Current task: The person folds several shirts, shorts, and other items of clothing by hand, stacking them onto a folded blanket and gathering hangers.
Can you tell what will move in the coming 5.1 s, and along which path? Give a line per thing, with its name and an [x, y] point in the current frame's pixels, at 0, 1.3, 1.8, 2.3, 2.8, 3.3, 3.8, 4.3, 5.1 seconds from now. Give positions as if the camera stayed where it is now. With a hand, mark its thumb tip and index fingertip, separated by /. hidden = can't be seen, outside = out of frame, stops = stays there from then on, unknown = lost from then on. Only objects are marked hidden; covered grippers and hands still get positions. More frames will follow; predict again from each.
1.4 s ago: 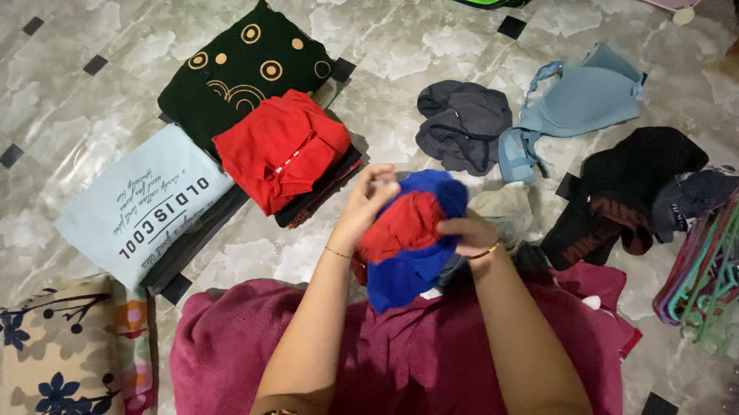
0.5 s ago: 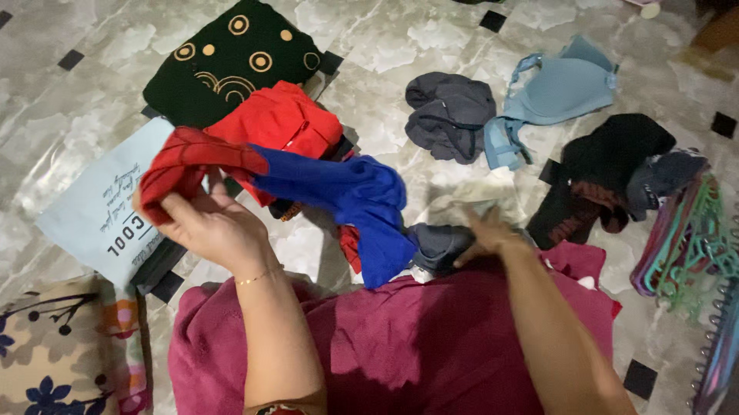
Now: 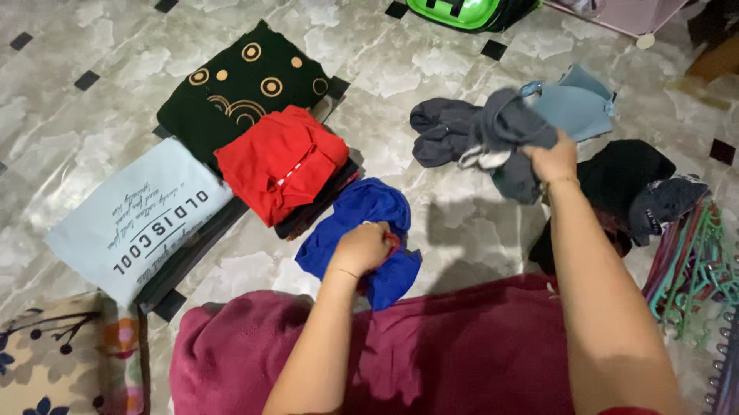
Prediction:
blue and red child's pants: [364, 236] [366, 238] [405, 226] [445, 191] [438, 234] [431, 219] [438, 179] [429, 217] [519, 222]
bundle of gray and white garments: [508, 141] [604, 100] [601, 116] stops
left hand: [389, 239]/[386, 236] [413, 240]/[382, 210] [409, 221]/[402, 198] [413, 223]/[413, 195] [418, 213]/[413, 224] [362, 194]/[349, 193] [380, 101]/[358, 89] [353, 80]/[382, 69] [413, 151]/[400, 104]
right hand: [519, 156]/[539, 138] [553, 156]/[581, 121] [434, 198]/[430, 192] [458, 165]/[456, 171] [435, 192]/[445, 197] [470, 191]/[478, 183] [521, 90]/[544, 59] [487, 206]/[477, 171] [730, 131]/outside

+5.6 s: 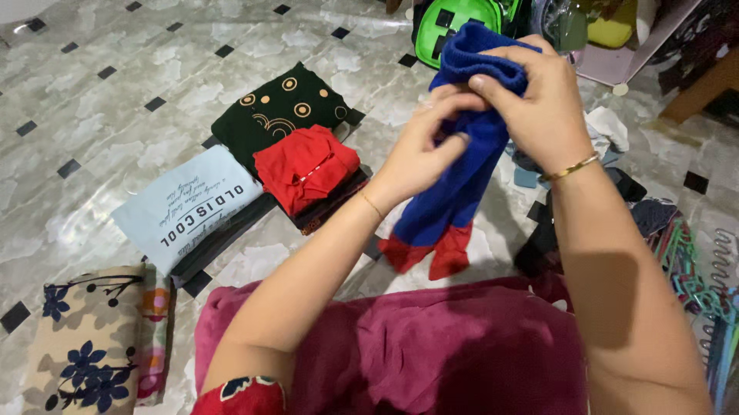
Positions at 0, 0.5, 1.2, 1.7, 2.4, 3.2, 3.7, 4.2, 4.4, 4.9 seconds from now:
blue and red child's pants: [462, 156] [492, 127] [442, 206] [442, 204] [452, 198] [438, 214] [425, 239] [424, 240] [430, 247] [368, 149]
left hand: [468, 146]/[473, 114] [417, 174]/[413, 128] [397, 210]/[374, 184] [377, 259]/[372, 256] [397, 219]/[395, 215] [387, 257]/[383, 230] [418, 213]/[406, 187] [427, 244]/[406, 215] [421, 242]/[399, 226] [344, 144]/[352, 150]
right hand: [473, 86]/[478, 62] [557, 52]/[557, 24] [490, 176]/[523, 159] [418, 256]/[416, 224] [451, 217]/[465, 213] [421, 254]/[413, 242] [449, 235]/[441, 232] [430, 230]/[441, 206] [436, 232]/[449, 207] [451, 208]/[449, 203]

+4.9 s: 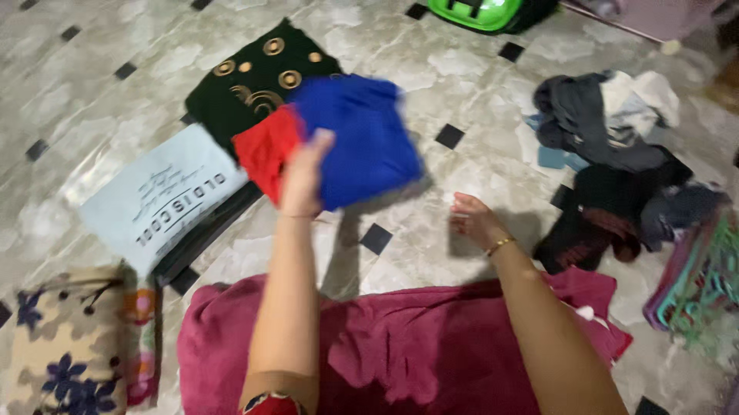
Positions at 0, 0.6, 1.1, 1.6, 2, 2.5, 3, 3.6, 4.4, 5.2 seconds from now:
blue and red child's pants: [356, 141] [278, 143] [279, 150] stops
black Nike boxer briefs: [600, 217] [616, 190] [605, 202] [443, 215] [426, 221] [467, 210] [407, 207] [403, 228] [450, 193] [446, 213]
left hand: [325, 139]/[337, 143] [258, 149]/[226, 155] [359, 160]/[334, 138] [442, 216]/[439, 198] [426, 198]/[423, 196] [385, 207]/[386, 201] [341, 159]/[378, 145] [298, 180]/[345, 151] [355, 202]/[346, 192] [329, 156]/[314, 154]
right hand: [456, 200]/[454, 192] [565, 194]/[578, 189] [579, 219]/[592, 213] [459, 214]/[452, 201] [447, 201]/[446, 199] [540, 175]/[521, 164] [459, 231]/[466, 223] [429, 276]/[422, 278] [562, 179]/[564, 161] [575, 137]/[598, 128]

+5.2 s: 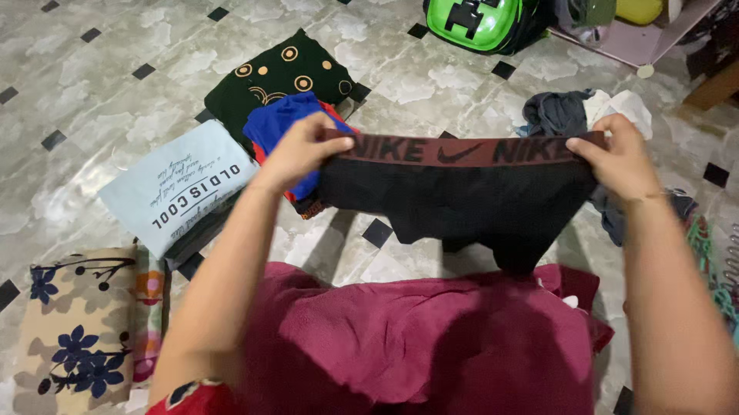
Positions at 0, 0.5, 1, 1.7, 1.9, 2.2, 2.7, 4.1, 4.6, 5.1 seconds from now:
black Nike boxer briefs: [460, 190] [437, 205] [449, 211] [445, 229] [451, 225] [452, 221] [426, 179] [192, 156] [192, 156] hidden
folded floral cloths: [90, 326] [90, 326] [90, 326] [90, 326] [90, 326] [90, 326] [90, 326] [109, 296] [78, 294] [179, 159]
left hand: [353, 141]/[339, 140] [445, 197]/[439, 157] [414, 179]/[415, 160] [411, 249]/[417, 232] [418, 209]/[399, 193] [422, 219]/[403, 213] [377, 167]/[366, 165] [122, 338]/[123, 366] [63, 355]/[82, 339] [148, 185]/[161, 189]
right hand: [572, 144]/[593, 138] [459, 169]/[463, 147] [501, 169]/[505, 150] [482, 255]/[480, 240] [481, 216]/[505, 199] [466, 234]/[488, 235] [448, 172]/[446, 163] [121, 246]/[137, 217] [124, 245]/[130, 233] [225, 138]/[244, 140]

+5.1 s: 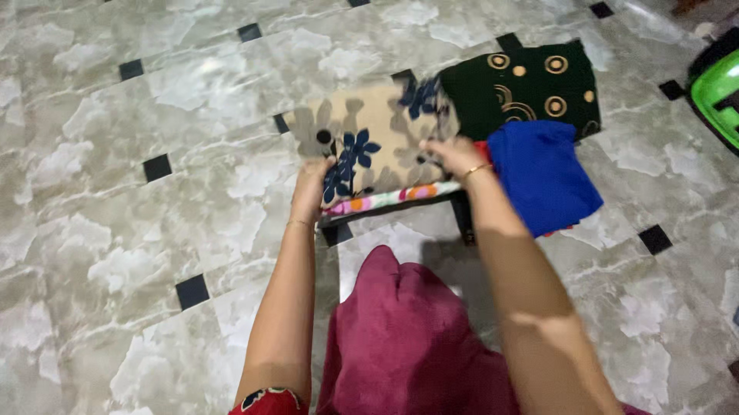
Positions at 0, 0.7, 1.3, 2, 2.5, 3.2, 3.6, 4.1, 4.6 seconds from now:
blue and red child's pants: [543, 175] [543, 175] [550, 198] [558, 265] [581, 248] stops
folded floral cloths: [372, 148] [365, 145] [365, 145] [365, 145] [365, 145] [365, 145] [365, 145] [365, 145] [350, 150]
clothes stack with red shirt: [483, 167] [475, 207] [516, 226] [534, 271] [513, 239] stops
clothes stack with dark green circle-patterned top: [520, 90] [520, 90] [520, 90] [520, 90] [520, 90] [487, 103] [613, 139] outside outside
left hand: [328, 159]/[334, 165] [482, 218]/[463, 212] [526, 203]/[510, 202] [508, 262]/[489, 255] [455, 226]/[457, 228] [443, 140]/[461, 151] [534, 137]/[535, 166] [540, 143]/[526, 121] [289, 165]/[274, 166]
right hand: [422, 143]/[433, 150] [621, 179]/[625, 160] [595, 210]/[569, 213] [590, 276]/[573, 277] [635, 172]/[627, 173] [557, 124]/[546, 126] [660, 190]/[661, 185] outside [584, 171]/[584, 156]

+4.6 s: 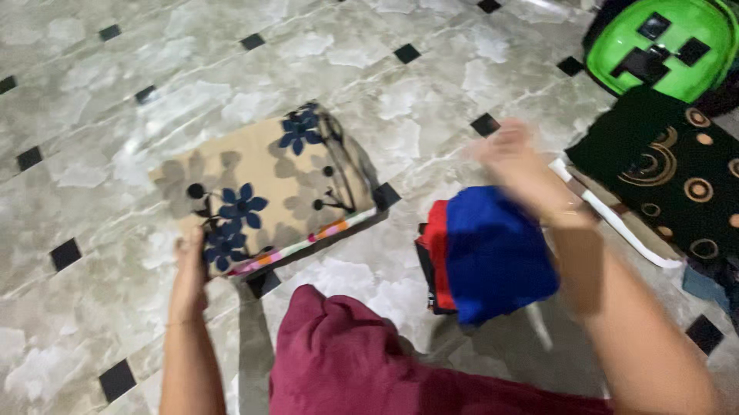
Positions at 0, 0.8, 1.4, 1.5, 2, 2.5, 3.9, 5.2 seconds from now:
blue and red child's pants: [499, 254] [499, 254] [499, 254] [499, 254] [499, 254] [499, 254] [574, 210] [595, 216]
folded floral cloths: [266, 194] [288, 191] [326, 105] [380, 82] [459, 101] [440, 86] [454, 49] [454, 49]
clothes stack with light blue printed T-shirt: [318, 244] [298, 256] hidden hidden hidden hidden [471, 118] hidden
clothes stack with red shirt: [436, 254] [436, 254] [436, 254] [436, 254] [436, 254] [436, 254] [581, 256] [596, 258]
left hand: [194, 231]/[187, 231] [235, 207]/[238, 209] [270, 127]/[292, 126] [318, 93]/[336, 91] [400, 83]/[403, 103] [428, 89]/[441, 105] [481, 160]/[474, 166] outside
right hand: [484, 161]/[485, 145] [323, 166]/[330, 172] [391, 99]/[387, 111] [445, 85]/[447, 96] [526, 115]/[504, 122] [531, 96]/[512, 117] [579, 259]/[598, 255] outside

